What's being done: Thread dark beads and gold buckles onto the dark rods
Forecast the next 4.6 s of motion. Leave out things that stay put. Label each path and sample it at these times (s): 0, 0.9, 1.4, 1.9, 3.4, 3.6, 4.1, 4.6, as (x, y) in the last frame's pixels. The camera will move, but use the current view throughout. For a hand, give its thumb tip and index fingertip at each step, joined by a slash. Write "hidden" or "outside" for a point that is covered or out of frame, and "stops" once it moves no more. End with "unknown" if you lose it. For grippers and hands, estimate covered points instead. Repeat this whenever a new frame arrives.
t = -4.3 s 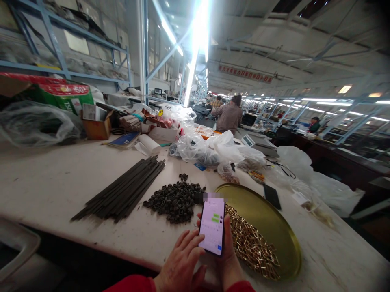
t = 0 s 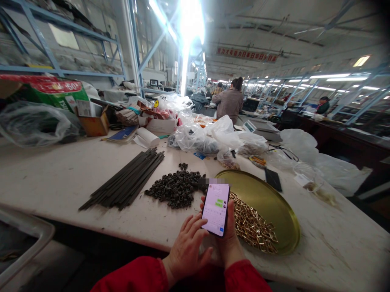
left hand: (208, 249)/(210, 238) (215, 260)/(217, 247) (217, 261)/(219, 246) (214, 260)/(215, 247) (212, 260)/(213, 247) (216, 257)/(216, 242) (218, 250)/(217, 234) (221, 251)/(220, 234)

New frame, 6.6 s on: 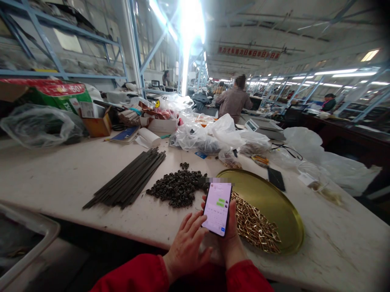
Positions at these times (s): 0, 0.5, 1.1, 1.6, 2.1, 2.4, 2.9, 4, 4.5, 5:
left hand: (207, 248)/(210, 234) (207, 247)/(208, 232) (217, 248)/(217, 232) (211, 247)/(213, 233) (228, 247)/(227, 232) (221, 249)/(221, 233) (208, 238)/(210, 226) (212, 239)/(214, 227) (217, 247)/(217, 232) (224, 243)/(225, 228)

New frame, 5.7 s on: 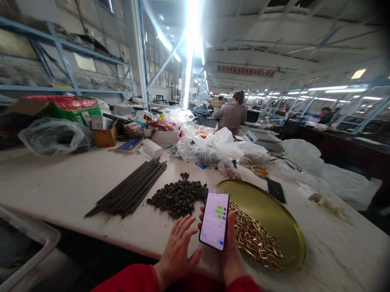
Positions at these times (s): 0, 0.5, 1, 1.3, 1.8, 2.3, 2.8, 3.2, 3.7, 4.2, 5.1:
black smartphone: (214, 220) (217, 221) (216, 222) (215, 223) (210, 246) (212, 250) (213, 248) (212, 241) (211, 238) (214, 238) (222, 235)
left hand: (197, 248)/(200, 233) (216, 216)/(216, 206) (188, 230)/(193, 220) (173, 243)/(177, 233) (173, 249)/(175, 236) (174, 247)/(176, 234) (176, 245)/(178, 233) (174, 241)/(178, 230) (172, 242)/(177, 233) (173, 241)/(178, 232) (198, 244)/(200, 253)
right hand: (230, 213)/(210, 207) (231, 213)/(212, 208) (231, 212)/(210, 207) (229, 214)/(210, 207) (225, 235)/(204, 227) (228, 239)/(205, 230) (229, 236)/(205, 230) (229, 232)/(206, 224) (228, 230)/(206, 221) (230, 230)/(208, 221) (236, 226)/(210, 220)

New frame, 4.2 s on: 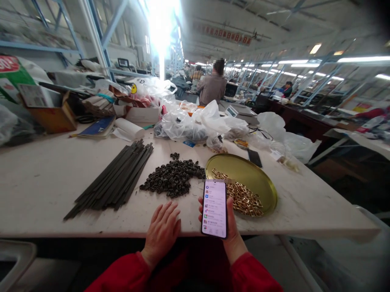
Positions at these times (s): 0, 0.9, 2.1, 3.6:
left hand: (176, 220)/(181, 212) (202, 217)/(204, 223) (205, 232)/(207, 231) (203, 224)/(208, 218)
right hand: (228, 199)/(207, 196) (230, 194)/(209, 194) (232, 198)/(207, 196) (226, 201)/(202, 203)

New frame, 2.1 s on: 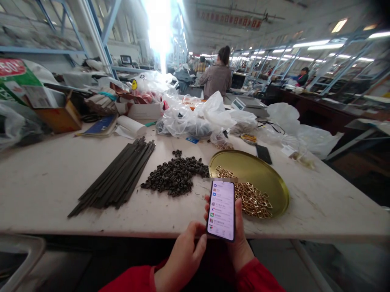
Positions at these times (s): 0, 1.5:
left hand: (206, 235)/(209, 233) (205, 226)/(211, 219)
right hand: (237, 199)/(210, 196) (230, 202)/(204, 204)

